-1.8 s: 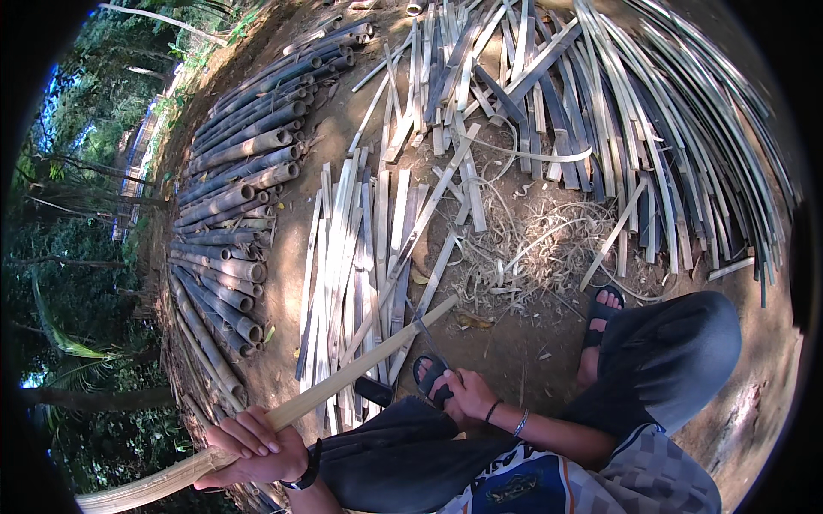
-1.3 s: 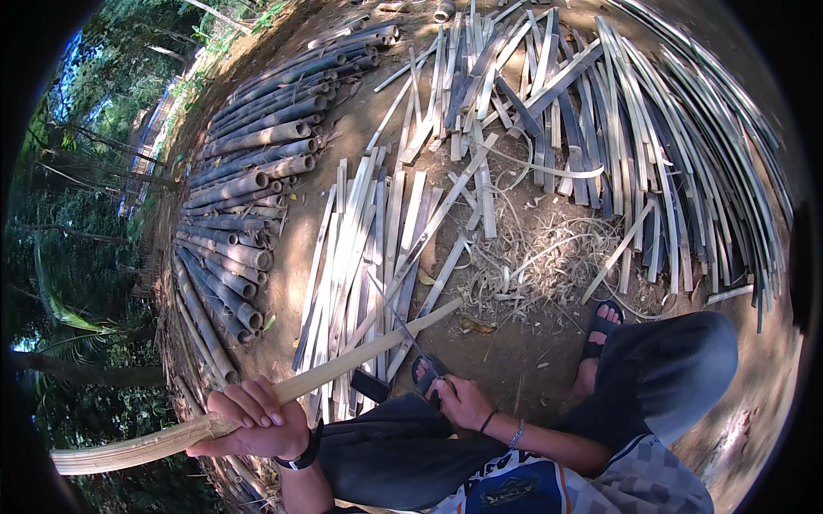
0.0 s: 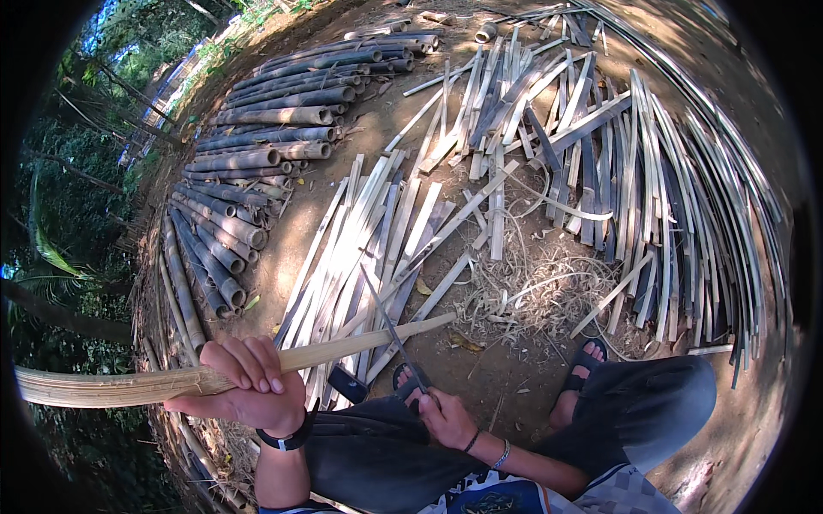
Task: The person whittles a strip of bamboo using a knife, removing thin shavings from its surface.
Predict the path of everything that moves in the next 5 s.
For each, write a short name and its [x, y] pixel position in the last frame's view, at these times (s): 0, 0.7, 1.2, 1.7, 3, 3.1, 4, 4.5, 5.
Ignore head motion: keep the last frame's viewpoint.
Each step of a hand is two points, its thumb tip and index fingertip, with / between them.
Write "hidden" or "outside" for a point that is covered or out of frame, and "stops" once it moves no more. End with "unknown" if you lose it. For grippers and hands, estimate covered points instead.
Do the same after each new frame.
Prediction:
long-bladed knife: [396, 337] [415, 341] [419, 330] [406, 331] [407, 336] [429, 340] [413, 338] [430, 341] [419, 343]
right hand: [424, 395]/[424, 405] [435, 385]/[433, 403] [440, 375]/[438, 395] [432, 380]/[432, 400] [430, 382]/[425, 398] [441, 370]/[437, 380] [437, 376]/[436, 386] [440, 374]/[439, 384] [440, 377]/[442, 387]

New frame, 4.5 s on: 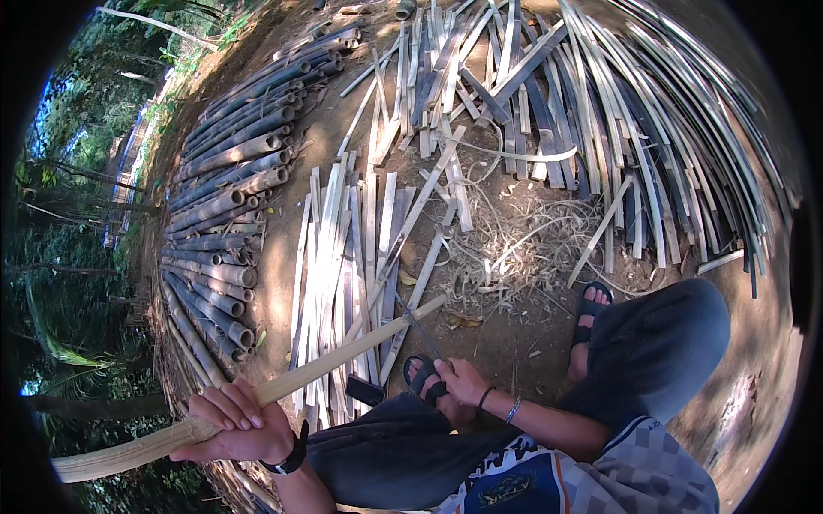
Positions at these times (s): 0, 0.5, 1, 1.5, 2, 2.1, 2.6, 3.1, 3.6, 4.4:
long-bladed knife: [420, 333] [411, 338] [440, 326] [450, 327] [448, 330] [413, 331] [388, 333] [407, 324] [409, 322] [387, 330]
right hand: [438, 362]/[442, 371] [439, 365]/[447, 374] [454, 352]/[462, 367] [459, 352]/[464, 370] [454, 353]/[463, 372] [436, 366]/[444, 375] [431, 374]/[433, 384] [434, 363]/[436, 384] [434, 361]/[437, 382] [424, 368]/[426, 379]

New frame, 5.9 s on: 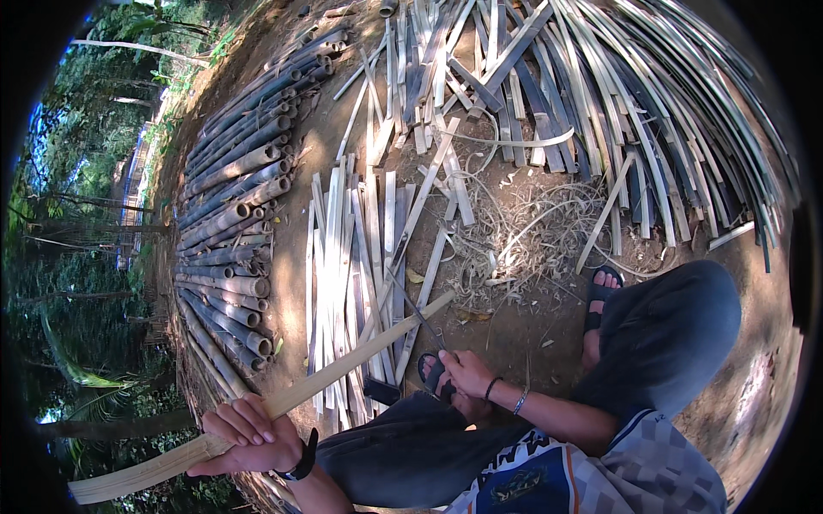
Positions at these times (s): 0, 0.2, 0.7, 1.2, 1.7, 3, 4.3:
long pale bamboo strip: [279, 403] [278, 397] [278, 399] [275, 398] [273, 393] [268, 380] [270, 381]
long-bladed knife: [424, 323] [422, 323] [418, 328] [436, 319] [407, 328] [458, 317] [446, 326]
left hand: [188, 471]/[238, 442] [188, 466]/[237, 437] [188, 468]/[237, 440] [184, 461]/[233, 435] [180, 456]/[228, 429] [172, 438]/[215, 415] [182, 432]/[223, 411]
right hand: [438, 355]/[443, 374] [440, 355]/[444, 367] [440, 363]/[445, 372] [456, 348]/[467, 358] [442, 365]/[446, 369] [469, 347]/[478, 358] [464, 353]/[476, 362]

